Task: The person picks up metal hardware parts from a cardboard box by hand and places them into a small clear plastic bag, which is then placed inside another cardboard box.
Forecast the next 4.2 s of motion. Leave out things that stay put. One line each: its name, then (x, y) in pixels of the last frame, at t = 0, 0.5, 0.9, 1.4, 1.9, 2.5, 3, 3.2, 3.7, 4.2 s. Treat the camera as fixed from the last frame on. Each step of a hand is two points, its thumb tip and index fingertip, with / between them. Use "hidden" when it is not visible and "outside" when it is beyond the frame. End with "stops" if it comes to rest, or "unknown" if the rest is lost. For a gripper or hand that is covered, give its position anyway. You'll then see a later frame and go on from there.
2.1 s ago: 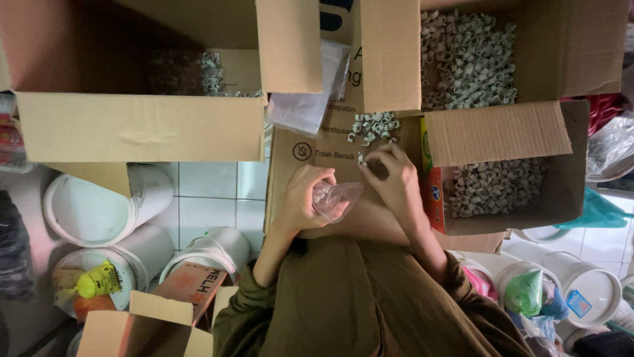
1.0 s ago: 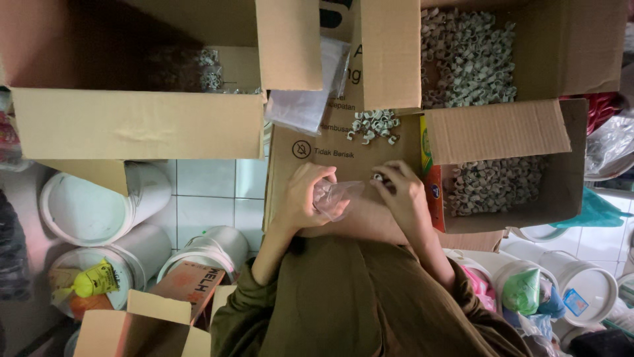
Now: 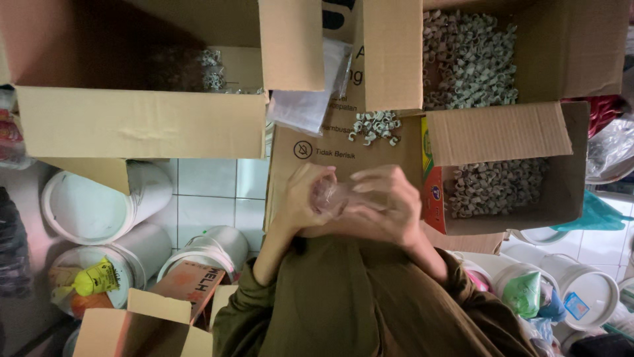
small clear plastic bag: (333, 197) (334, 199) (335, 199) (333, 196) (332, 197) (333, 189) (345, 190) (342, 191) (337, 193) (345, 187)
small grey cable clip: hidden (364, 148) (365, 167) (395, 174) hidden hidden hidden hidden hidden hidden
left hand: (342, 202)/(331, 168) (345, 200)/(331, 167) (344, 200)/(331, 168) (339, 205)/(331, 167) (340, 201)/(331, 167) (345, 199)/(319, 163) (336, 198)/(331, 184) (336, 203)/(329, 189) (339, 206)/(337, 184) (340, 201)/(342, 186)
right hand: (353, 198)/(365, 181) (362, 153)/(368, 142) (365, 173)/(367, 163) (409, 177)/(395, 174) (357, 204)/(357, 177) (339, 199)/(337, 171) (342, 206)/(363, 166) (345, 203)/(363, 179) (357, 198)/(365, 189) (362, 198)/(370, 188)

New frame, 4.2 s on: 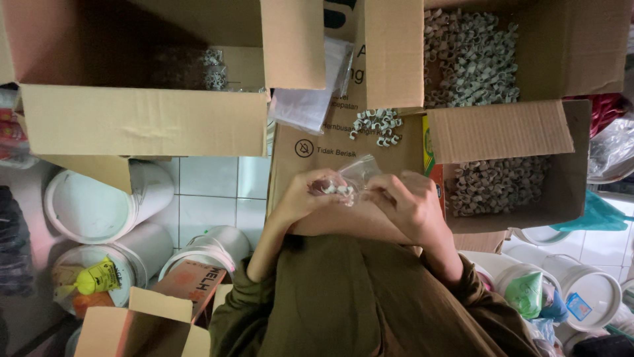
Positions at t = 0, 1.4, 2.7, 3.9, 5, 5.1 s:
small clear plastic bag: (349, 182) (340, 210) (337, 209) (338, 203) stops
small grey cable clip: (395, 139) (385, 149) hidden hidden hidden hidden
small grey cable clip: (382, 141) (382, 141) (382, 141) (368, 175) hidden hidden
left hand: (344, 197)/(346, 181) (347, 207)/(324, 186) stops
right hand: (366, 194)/(375, 184) (383, 152)/(387, 147) (365, 159)/(373, 139) (381, 180)/(380, 178) (357, 142)/(363, 132) (361, 143)/(367, 133)

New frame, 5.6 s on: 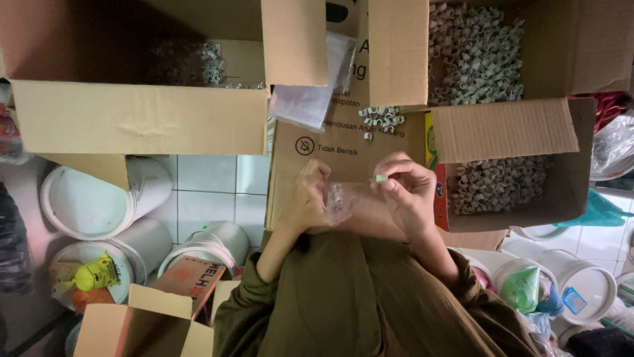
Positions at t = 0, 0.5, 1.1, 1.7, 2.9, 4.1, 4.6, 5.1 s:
small clear plastic bag: (342, 201) (342, 201) (347, 181) (347, 173) (354, 177) (346, 175) stops
left hand: (350, 202)/(324, 189) (349, 202)/(322, 193) (351, 210)/(325, 154) (356, 191)/(349, 170) (358, 196)/(355, 168) (359, 195)/(357, 167) (352, 183)/(360, 179) (351, 181)/(359, 180)
right hand: (385, 183)/(385, 175) (364, 200)/(366, 178) (356, 185)/(349, 176) (363, 181)/(363, 155) (364, 172)/(363, 160) (369, 169)/(367, 160) (366, 170)/(364, 158) (359, 176)/(357, 161)

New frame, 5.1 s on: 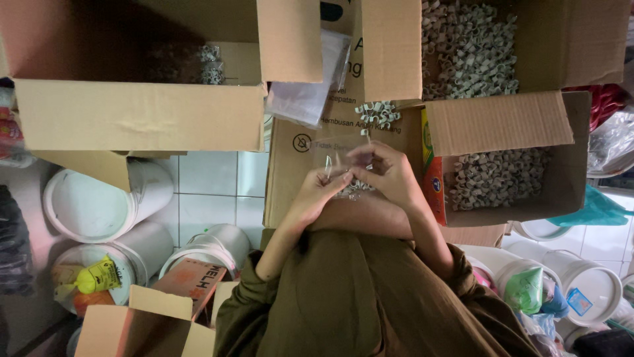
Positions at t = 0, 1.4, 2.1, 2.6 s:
small clear plastic bag: (344, 171) (351, 151) (346, 175) (348, 183)
left hand: (347, 176)/(356, 175) (327, 166)/(326, 156) (321, 166)/(311, 154) (342, 192)/(334, 171)
right hand: (355, 171)/(353, 156) (362, 165)/(361, 147) (360, 174)/(359, 161) (357, 187)/(354, 172)

